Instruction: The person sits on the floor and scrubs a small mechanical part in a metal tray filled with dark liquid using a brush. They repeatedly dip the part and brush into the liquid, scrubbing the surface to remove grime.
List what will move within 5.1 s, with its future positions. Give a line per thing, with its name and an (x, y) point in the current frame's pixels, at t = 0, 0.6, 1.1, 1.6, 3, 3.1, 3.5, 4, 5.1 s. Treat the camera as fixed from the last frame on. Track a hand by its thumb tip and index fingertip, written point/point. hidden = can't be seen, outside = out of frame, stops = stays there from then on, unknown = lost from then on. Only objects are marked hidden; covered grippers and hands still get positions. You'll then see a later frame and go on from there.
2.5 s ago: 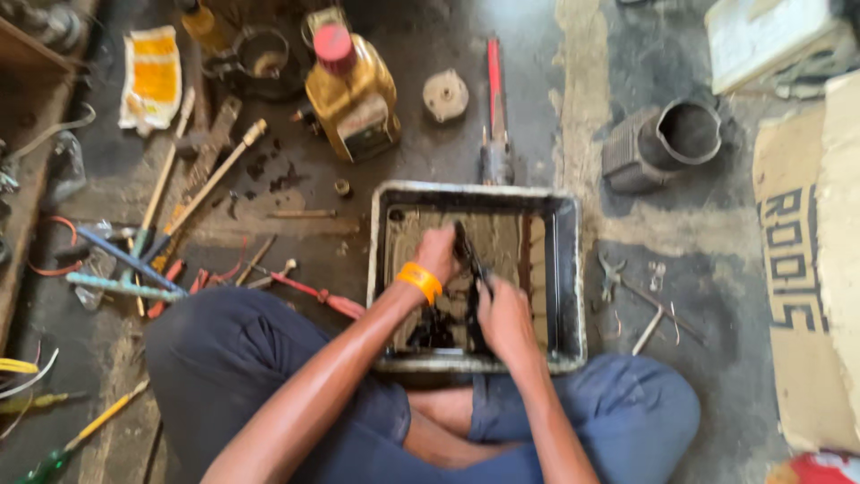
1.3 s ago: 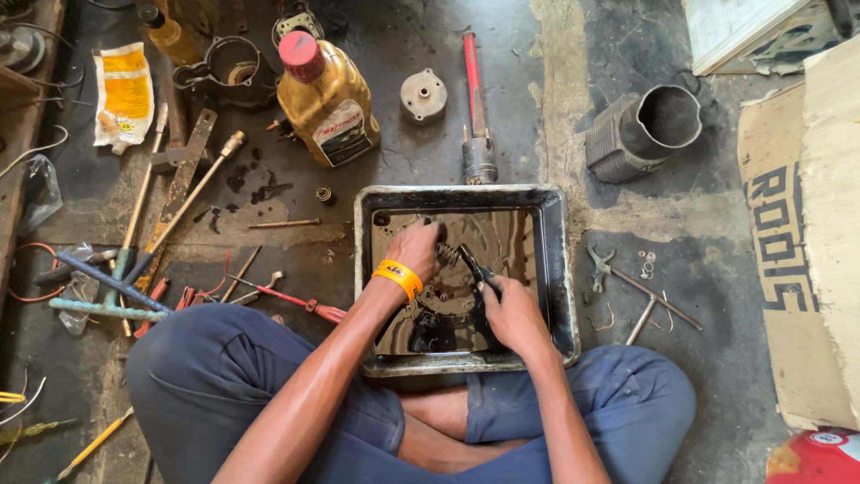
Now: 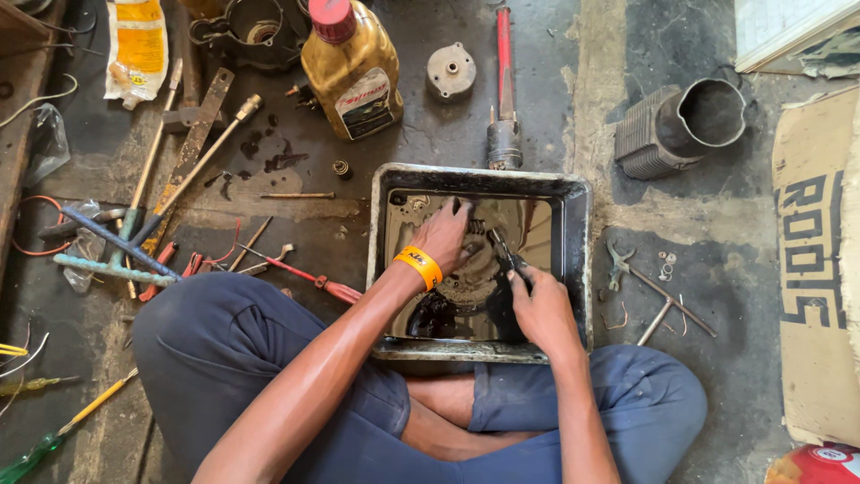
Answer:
black cleaning brush: (509, 259) (485, 267) (491, 268) (500, 257) (495, 252) (490, 263) (503, 262) (491, 272) (493, 265)
small dark metal gear part: (473, 226) (471, 245) stops
left hand: (464, 246)/(464, 213) (462, 249)/(459, 237) stops
right hand: (515, 273)/(517, 270) (490, 277)/(493, 272) (497, 282)/(498, 277) (504, 274)/(504, 268) (501, 270)/(502, 269) (497, 270)/(500, 263) (504, 271)/(505, 265) (496, 273)/(502, 268) (497, 273)/(500, 268)

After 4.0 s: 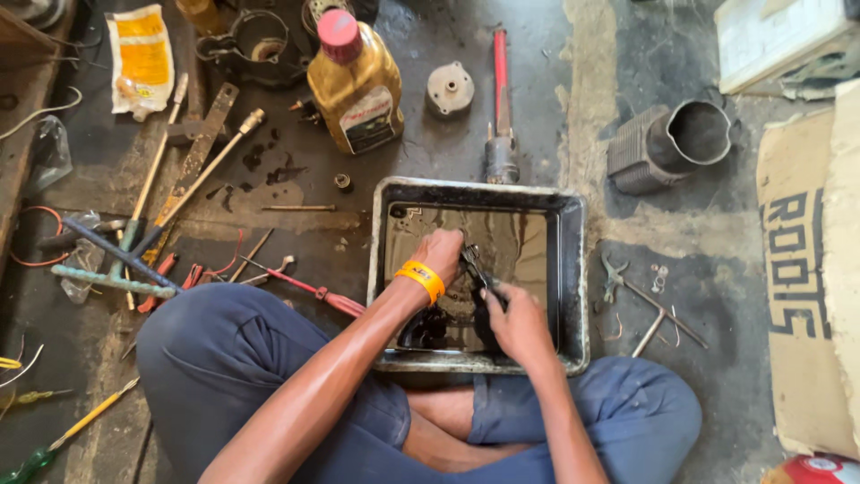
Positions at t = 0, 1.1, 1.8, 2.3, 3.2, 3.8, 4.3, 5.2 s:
black cleaning brush: (485, 282) (487, 276) (505, 270) (491, 276) (483, 276) (498, 254) (497, 262) (496, 262)
left hand: (451, 248)/(452, 246) (451, 252)/(453, 248) (463, 251)/(463, 218) (457, 251)/(463, 210) (457, 248)/(460, 213) (461, 254)/(457, 212) (464, 252)/(464, 212) (453, 253)/(455, 207)
right hand: (490, 283)/(495, 279) (490, 283)/(494, 279) (511, 283)/(510, 283) (495, 292)/(490, 283) (492, 290)/(487, 282) (504, 275)/(502, 270) (503, 284)/(499, 273) (497, 277)/(498, 272)

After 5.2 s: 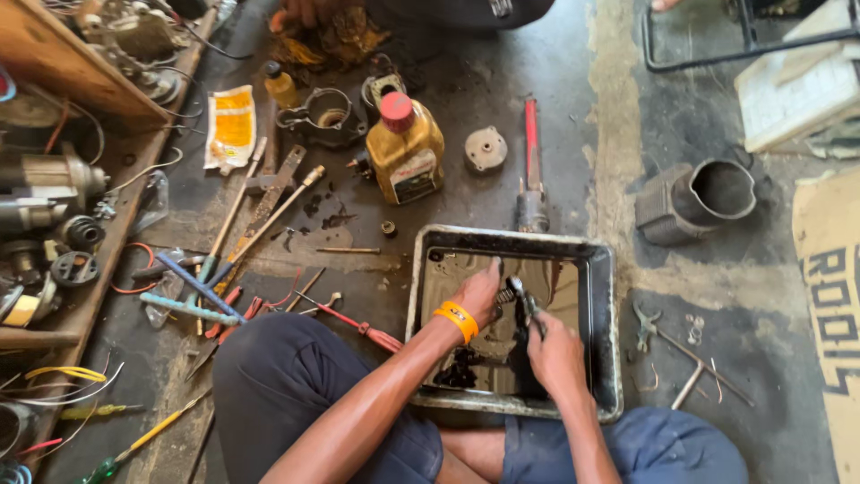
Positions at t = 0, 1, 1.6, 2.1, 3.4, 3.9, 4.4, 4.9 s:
black cleaning brush: (529, 308) (537, 315) (520, 315) (521, 317) (514, 318) (516, 318) (515, 318) (511, 302)
right hand: (530, 322)/(532, 318) (545, 334)/(547, 331) (525, 327)/(527, 321) (520, 327)/(521, 324) (516, 323)/(516, 313) stops

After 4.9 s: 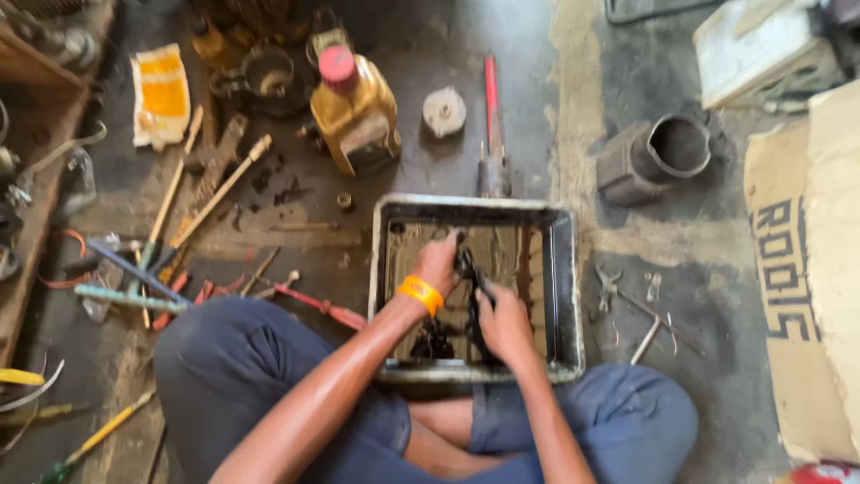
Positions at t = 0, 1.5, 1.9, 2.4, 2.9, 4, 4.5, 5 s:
black cleaning brush: (478, 277) (486, 301) (478, 291) (478, 301) (477, 291) (487, 297) (484, 293) (497, 282)
right hand: (483, 299)/(485, 292) (482, 301)/(483, 292) (477, 298)/(482, 289) (475, 303)/(477, 295) (479, 303)/(481, 297) (485, 302)/(488, 296) (483, 304)/(485, 296) (502, 300)/(504, 297)

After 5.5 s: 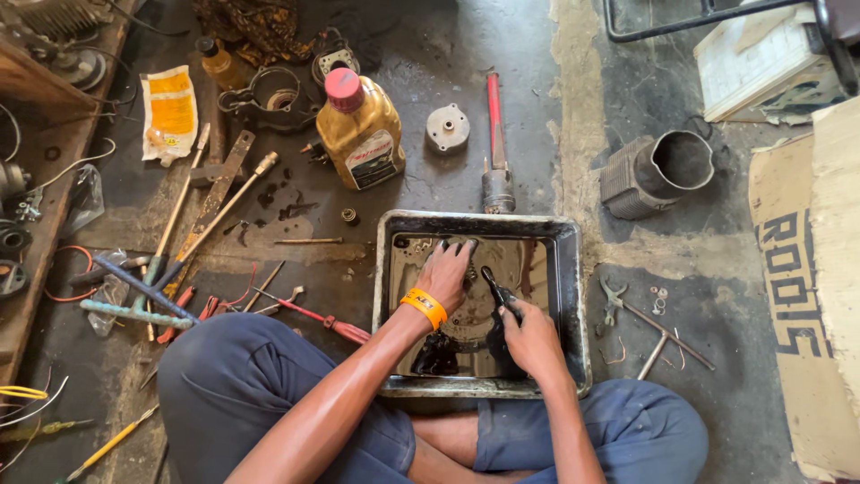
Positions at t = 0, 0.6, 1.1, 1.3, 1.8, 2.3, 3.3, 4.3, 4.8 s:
left hand: (462, 281)/(471, 240) (462, 286)/(473, 239) (469, 284)/(470, 252) (467, 280)/(472, 249) (460, 280)/(468, 241) (464, 284)/(459, 233) (469, 294)/(466, 244) (463, 286)/(460, 254) (460, 282)/(460, 255)
right hand: (505, 309)/(507, 308) (504, 309)/(505, 307) (502, 309)/(504, 306) (501, 307)/(504, 304) (502, 303)/(502, 296) (493, 302)/(494, 295) (492, 311)/(490, 313) stops

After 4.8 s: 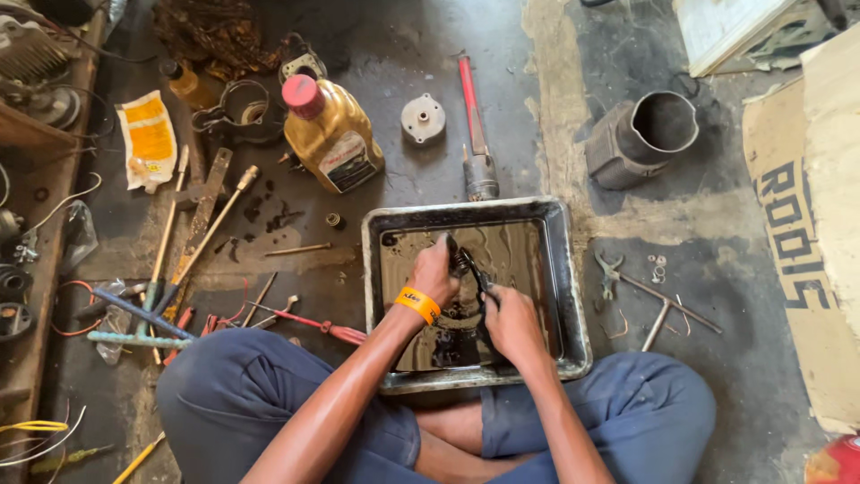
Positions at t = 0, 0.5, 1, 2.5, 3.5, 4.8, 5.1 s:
black cleaning brush: (481, 278) (479, 290) (482, 293) (481, 285) (500, 302) (506, 306) (501, 301)
small dark metal gear part: (457, 261) (457, 265) (459, 270) (458, 265) (462, 271) (468, 297) hidden
left hand: (454, 276)/(451, 250) (454, 278)/(451, 247) (454, 275)/(448, 250) (456, 275)/(451, 257) (454, 281)/(457, 242) (457, 300)/(462, 287) (341, 243)/(334, 216)
right hand: (489, 302)/(489, 299) (487, 303)/(488, 294) (489, 304)/(490, 299) (489, 305)/(489, 299) (509, 321)/(509, 318) (512, 316)/(515, 309) (510, 317)/(515, 309)

